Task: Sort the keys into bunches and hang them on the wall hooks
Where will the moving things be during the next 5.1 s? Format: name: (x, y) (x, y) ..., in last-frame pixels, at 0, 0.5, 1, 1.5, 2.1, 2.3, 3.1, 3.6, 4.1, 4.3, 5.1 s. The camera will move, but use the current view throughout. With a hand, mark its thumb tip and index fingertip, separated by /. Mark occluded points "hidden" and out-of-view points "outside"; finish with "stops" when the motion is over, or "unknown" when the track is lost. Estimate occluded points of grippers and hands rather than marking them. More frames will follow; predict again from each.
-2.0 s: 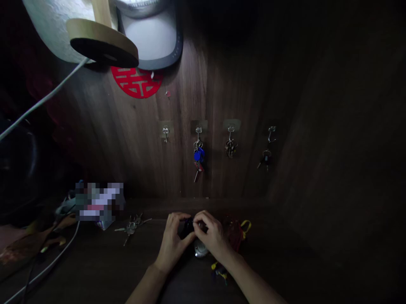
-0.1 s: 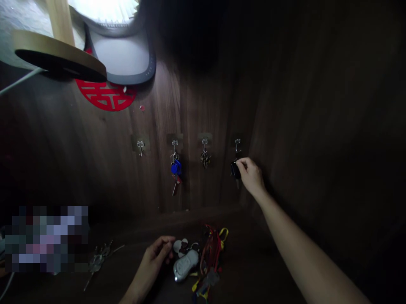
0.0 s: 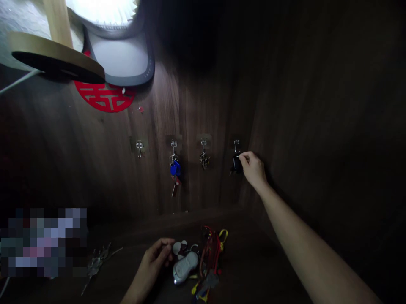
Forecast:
silver key fob with ring and round tags: (185, 266) (185, 266) (185, 266) (185, 266) (185, 266) (184, 268) (174, 252) (173, 257) (170, 261) (172, 263) (191, 250)
left hand: (174, 245)/(177, 244) (174, 243)/(177, 244) (174, 245)/(176, 246) (172, 247)/(175, 245) (177, 262)/(178, 252) (184, 292)/(187, 257) (163, 267)/(173, 250) (172, 254)/(176, 253) (170, 246)/(170, 255) (172, 248)/(171, 259) (177, 259)/(181, 258)
right hand: (240, 156)/(238, 158) (239, 148)/(239, 151) (241, 154)/(237, 152) (237, 180)/(236, 172) (205, 228)/(199, 223) (200, 236)/(190, 233) (194, 242)/(192, 245) (180, 245)/(183, 245) (183, 239)/(179, 241) (179, 244)/(177, 248) (197, 226)/(194, 231)

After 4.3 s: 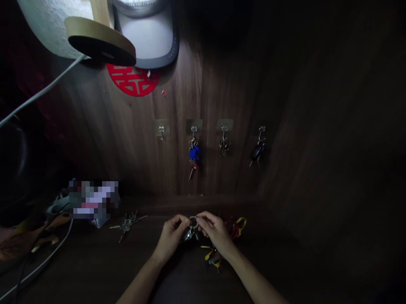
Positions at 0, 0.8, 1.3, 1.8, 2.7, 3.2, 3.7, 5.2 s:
silver key fob with ring and round tags: (190, 231) (208, 224) (232, 198) (265, 169) (264, 159) stops
reddish-brown key strap: (223, 232) (223, 232) (223, 232) (223, 232) (223, 232) (223, 232) (223, 232) (173, 223)
left hand: (191, 220)/(189, 229) (195, 230)/(197, 230) (194, 228)/(196, 231) (196, 227)/(196, 231) (195, 223)/(194, 228) (195, 226)/(194, 229) (193, 227)/(195, 230) (169, 215)/(165, 211)
right hand: (197, 218)/(194, 221) (215, 205)/(211, 209) (236, 186)/(234, 187) (271, 150)/(267, 151) (266, 142)/(261, 138) (266, 161)/(268, 152) (241, 203)/(234, 198) (220, 219)/(213, 215)

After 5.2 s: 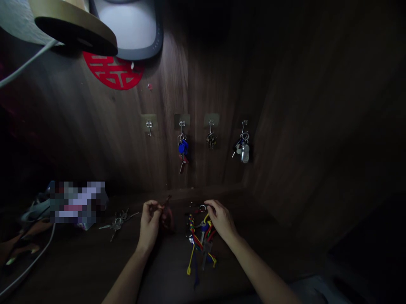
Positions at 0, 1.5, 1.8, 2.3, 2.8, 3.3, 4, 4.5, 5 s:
key bunch with red, yellow and blue cords: (201, 237) (202, 247) (203, 247) (210, 254) (210, 254) (203, 248) (206, 230) stops
reddish-brown key strap: (166, 215) (171, 220) (172, 220) (171, 222) (169, 224) stops
black clip keychain with ring and key: hidden hidden hidden hidden (180, 211) (178, 209) (176, 205) (151, 157) (150, 141)
left hand: (161, 208)/(157, 205) (168, 211)/(166, 207) (171, 212)/(169, 203) (184, 220)/(187, 212) (184, 215)/(186, 220) (194, 226)/(198, 232) (175, 208)/(179, 209) (149, 156)/(152, 157) (148, 140)/(152, 142)
right hand: (209, 207)/(203, 204) (195, 227)/(187, 220) (196, 227)/(188, 225) (193, 239)/(181, 219) (201, 219)/(195, 201) (198, 220)/(190, 215) (209, 206)/(204, 203) (212, 199)/(210, 201) (211, 199)/(210, 203)

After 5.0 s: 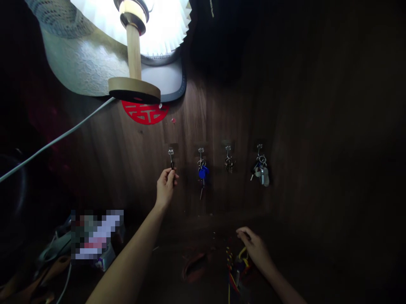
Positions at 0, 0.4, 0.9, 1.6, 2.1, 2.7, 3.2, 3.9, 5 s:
large bunch of silver keys: (137, 262) (137, 262) (137, 262) (137, 262) (137, 262) (137, 262) (140, 257) (157, 253) (209, 241)
left hand: (175, 170)/(177, 171) (177, 170)/(178, 171) (170, 168)/(172, 168) (175, 179)/(175, 180) (180, 224)/(181, 223) (171, 265)/(177, 267) (134, 249)/(142, 245) (158, 243)/(158, 251) (208, 232)/(209, 239)
right hand: (238, 230)/(236, 234) (238, 230)/(236, 234) (238, 230)/(235, 234) (237, 230)/(235, 234) (235, 231)/(234, 234) (234, 233)/(233, 234) (235, 232)/(233, 233) (236, 232)/(234, 233) (219, 233)/(214, 234)

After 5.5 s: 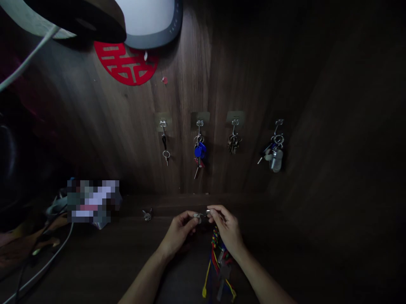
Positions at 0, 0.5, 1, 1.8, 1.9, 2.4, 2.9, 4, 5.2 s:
large bunch of silver keys: (202, 218) (196, 220) (203, 221) (245, 163) (248, 152) (239, 143) (235, 144) stops
small bunch of silver keys: (147, 215) (147, 215) (147, 215) (147, 215) (147, 215) (147, 215) (147, 215) (147, 215) (165, 221)
left hand: (201, 219)/(201, 220) (199, 217)/(197, 223) (199, 220)/(202, 214) (200, 219)/(200, 219) (200, 219)/(200, 220) (197, 219)/(200, 220) (198, 219)/(200, 220) (172, 213)/(176, 207) (166, 207)/(167, 210)
right hand: (212, 210)/(207, 210) (202, 227)/(200, 223) (210, 215)/(208, 218) (252, 152)/(248, 155) (253, 140)/(250, 143) (240, 129)/(237, 133) (245, 147)/(238, 141) (229, 212)/(223, 212) (230, 206)/(225, 206)

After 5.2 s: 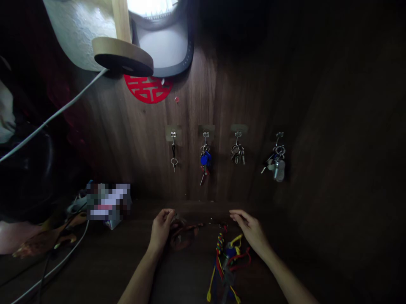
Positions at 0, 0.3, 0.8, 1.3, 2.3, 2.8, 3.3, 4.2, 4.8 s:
small bunch of silver keys: (173, 224) (188, 221) (190, 224) (191, 226) (192, 227) (193, 228) (193, 226) (198, 224) (199, 225)
left hand: (174, 210)/(174, 214) (185, 214)/(184, 219) (187, 216)/(186, 220) (190, 218)/(188, 221) (191, 217)/(191, 220) (193, 218)/(192, 221) (194, 218)/(193, 221) (197, 225)/(198, 216) (199, 232)/(199, 214)
right hand: (234, 213)/(229, 213) (214, 217)/(209, 215) (201, 233)/(197, 225) (198, 238)/(193, 237) (196, 241)/(194, 243) (197, 242)/(194, 247) (200, 240)/(196, 244) (210, 217)/(207, 215) (206, 224)/(200, 222)

